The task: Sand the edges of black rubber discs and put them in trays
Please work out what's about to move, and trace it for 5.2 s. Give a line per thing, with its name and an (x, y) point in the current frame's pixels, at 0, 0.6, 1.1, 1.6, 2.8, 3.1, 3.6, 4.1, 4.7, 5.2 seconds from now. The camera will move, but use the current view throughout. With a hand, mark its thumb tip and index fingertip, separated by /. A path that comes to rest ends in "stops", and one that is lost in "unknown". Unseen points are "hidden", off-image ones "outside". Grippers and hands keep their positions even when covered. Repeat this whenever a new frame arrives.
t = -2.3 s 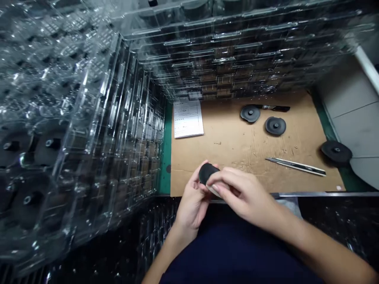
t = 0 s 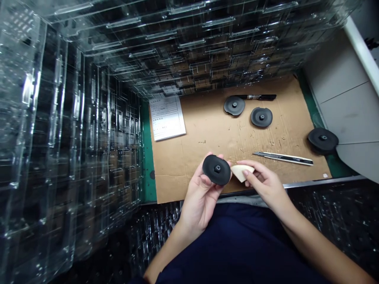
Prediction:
black rubber disc: (217, 170) (215, 175) (225, 183) (222, 190) (212, 183) (207, 190) (210, 201) (205, 198) (205, 187) (206, 184)
cream wedge-shaped sanding sponge: (242, 172) (214, 188) (223, 164) (210, 159) (188, 211) (232, 170) (191, 189) (185, 182) (238, 163) (195, 199)
left hand: (207, 172)/(210, 154) (221, 180)/(210, 156) (219, 196)/(215, 161) (208, 196)/(221, 170) (203, 189)/(210, 179) (188, 200)/(206, 167) (207, 196)/(211, 171) (207, 199)/(203, 166) (204, 206)/(196, 164) (202, 201)/(202, 164)
right hand: (244, 171)/(238, 163) (224, 188)/(208, 179) (237, 187)/(219, 178) (231, 171)/(214, 165) (205, 211)/(186, 204) (230, 169)/(223, 165) (221, 190)/(202, 184) (214, 188)/(193, 178) (235, 173)/(228, 157) (215, 205)/(196, 198)

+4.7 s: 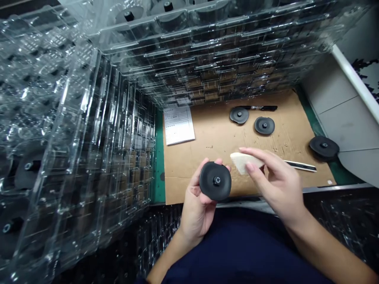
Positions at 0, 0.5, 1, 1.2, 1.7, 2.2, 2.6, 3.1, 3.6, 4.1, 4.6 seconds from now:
black rubber disc: (216, 181) (216, 179) (215, 187) (216, 191) (229, 217) (228, 220) (213, 212) (210, 190) (201, 206) (206, 204) (213, 202)
cream wedge-shaped sanding sponge: (244, 163) (213, 187) (221, 155) (238, 178) hidden hidden (242, 187) hidden (227, 195) (243, 206) hidden
left hand: (216, 195)/(207, 163) (214, 191)/(212, 162) (199, 187)/(216, 168) (199, 194)/(218, 171) (228, 212)/(231, 194) (219, 232)/(223, 194) (203, 233)/(207, 183) (213, 211)/(207, 180) (184, 223)/(199, 180) (195, 223)/(202, 179) (211, 219)/(203, 182)
right hand: (241, 172)/(235, 157) (225, 195)/(210, 188) (231, 161)/(219, 157) (241, 175)/(233, 170) (238, 209)/(217, 207) (247, 202)/(228, 199) (245, 179)/(237, 170) (210, 226)/(192, 215) (239, 178)/(231, 169) (250, 192)/(243, 179) (242, 206)/(230, 197)

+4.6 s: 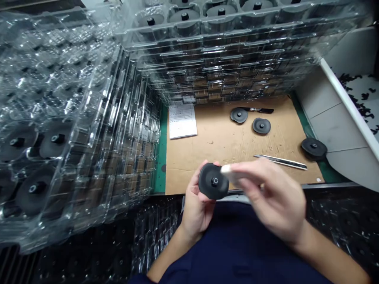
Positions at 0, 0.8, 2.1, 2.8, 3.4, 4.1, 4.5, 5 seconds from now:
black rubber disc: (214, 181) (211, 178) (219, 180) (204, 172) (204, 171) (207, 172) (228, 180) (140, 222)
cream wedge-shaped sanding sponge: (229, 171) (233, 179) (232, 163) (232, 163) (232, 163) (232, 163) (232, 163) (227, 171)
silver utility knife: (281, 162) (281, 162) (281, 161) (243, 180) (242, 178) (282, 162) stops
left hand: (212, 194)/(206, 166) (196, 185)/(207, 161) (232, 197)/(202, 158) (221, 181)/(184, 158) (219, 181)/(184, 159) (220, 181)/(186, 157) (240, 193)/(226, 163) (98, 257)/(123, 235)
right hand: (239, 182)/(229, 172) (231, 179)/(225, 175) (266, 160)/(267, 153) (239, 182)/(231, 175) (238, 182)/(231, 173) (268, 159)/(268, 155) (243, 187)/(235, 177) (231, 176)/(226, 171)

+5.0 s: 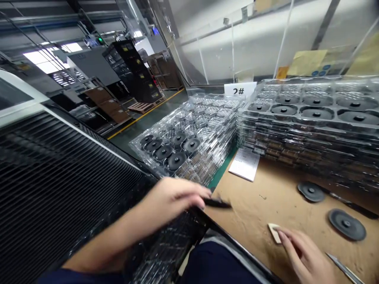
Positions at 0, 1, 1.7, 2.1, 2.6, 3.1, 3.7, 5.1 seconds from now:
black rubber disc: (216, 203) (170, 131) hidden hidden hidden hidden hidden hidden
black rubber disc: hidden hidden hidden hidden (315, 279) (285, 252) (258, 196) (257, 198)
cream wedge-shaped sanding sponge: (275, 232) (277, 229) (290, 232) (290, 232) (290, 232) (290, 232) (278, 217) (263, 192)
right hand: (278, 242)/(272, 233) (275, 232)/(276, 217) unknown

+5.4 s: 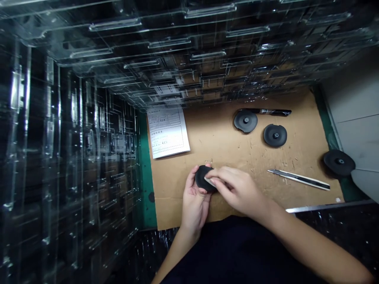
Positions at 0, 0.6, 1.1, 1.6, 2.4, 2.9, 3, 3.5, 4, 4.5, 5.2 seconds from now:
black rubber disc: (206, 178) (205, 178) (216, 193) (227, 220) (246, 234) (239, 227) (238, 215) (237, 210) (238, 224) (241, 244) (243, 251)
cream wedge-shaped sanding sponge: (210, 181) (211, 176) (224, 194) (249, 278) (249, 232) (227, 220) (249, 179) (256, 196) (244, 228) (256, 266) (255, 203)
left hand: (205, 184)/(198, 167) (204, 184)/(196, 166) (214, 199)/(210, 173) (234, 233)/(221, 192) (256, 248)/(244, 207) (244, 236)/(237, 201) (235, 235)/(227, 184) (230, 226)/(223, 182) (243, 238)/(223, 194) (248, 279)/(234, 209) outside/(241, 212)
right hand: (216, 176)/(208, 176) (219, 175)/(211, 175) (235, 200)/(224, 188) (241, 250)/(225, 254) (254, 238)/(235, 238) (251, 211)/(232, 209) (248, 178)/(240, 167) (254, 195)/(247, 184) (251, 244)/(232, 233) (279, 274)/(252, 273) (255, 204)/(242, 196)

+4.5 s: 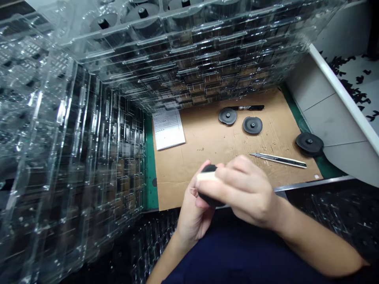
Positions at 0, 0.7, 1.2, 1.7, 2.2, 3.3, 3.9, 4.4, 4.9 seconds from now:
black rubber disc: (211, 188) (213, 194) (216, 196) (213, 200) (211, 191) hidden (214, 190) (210, 193) hidden
cream wedge-shaped sanding sponge: (207, 177) (233, 175) (242, 169) (191, 184) (238, 174) hidden (237, 165) (218, 205) (208, 187)
left hand: (208, 197)/(208, 168) (195, 201)/(215, 171) (199, 202)/(218, 172) (205, 189)/(215, 177) (194, 196)/(212, 170) unknown
right hand: (224, 186)/(205, 184) (234, 176)/(225, 172) (242, 172)/(234, 164) (216, 183)/(200, 184) (238, 173)/(232, 168) (220, 183)/(204, 185) (237, 173)/(228, 159) (227, 209)/(209, 201) (220, 185)/(205, 188)

